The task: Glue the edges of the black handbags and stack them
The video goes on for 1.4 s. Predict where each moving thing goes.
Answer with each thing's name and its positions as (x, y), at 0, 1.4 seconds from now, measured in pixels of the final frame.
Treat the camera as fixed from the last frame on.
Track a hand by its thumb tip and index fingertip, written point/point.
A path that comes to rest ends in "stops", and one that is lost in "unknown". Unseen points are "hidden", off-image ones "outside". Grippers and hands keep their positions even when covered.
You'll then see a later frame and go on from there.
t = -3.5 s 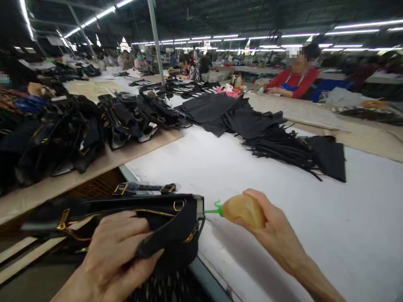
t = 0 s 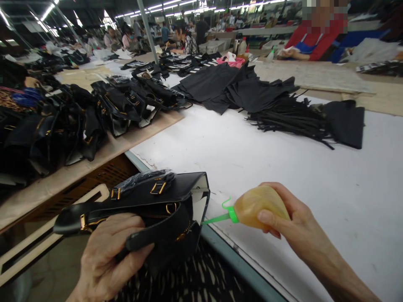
glue squeeze bottle with green nozzle: (259, 209) (265, 220)
right hand: (256, 205)/(256, 193) (263, 218)/(262, 202)

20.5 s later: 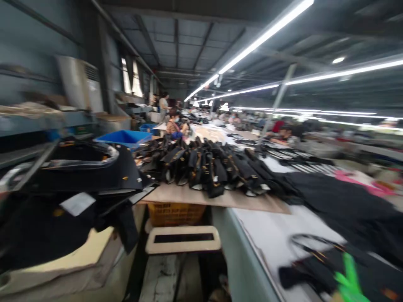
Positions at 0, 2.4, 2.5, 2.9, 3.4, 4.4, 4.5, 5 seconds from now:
black handbag with gold hardware: hidden (322, 266) (301, 247) (311, 270) outside (315, 284) (306, 282) (312, 281)

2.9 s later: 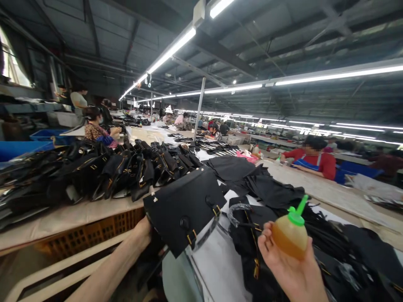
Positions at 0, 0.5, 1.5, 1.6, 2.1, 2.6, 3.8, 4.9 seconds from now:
glue squeeze bottle with green nozzle: (290, 236) (282, 246) (244, 213) (247, 218) (259, 240) (271, 240) (286, 200) hidden
black handbag with gold hardware: (198, 224) (204, 248) (200, 233) (198, 235) (201, 232) (195, 232) (234, 249) (222, 236)
right hand: (306, 233)/(278, 224) (295, 237)/(267, 230) (253, 209)/(235, 208) (255, 211)/(237, 209) (263, 235)/(248, 231) (279, 237)/(261, 231) (304, 196)/(280, 188) unknown

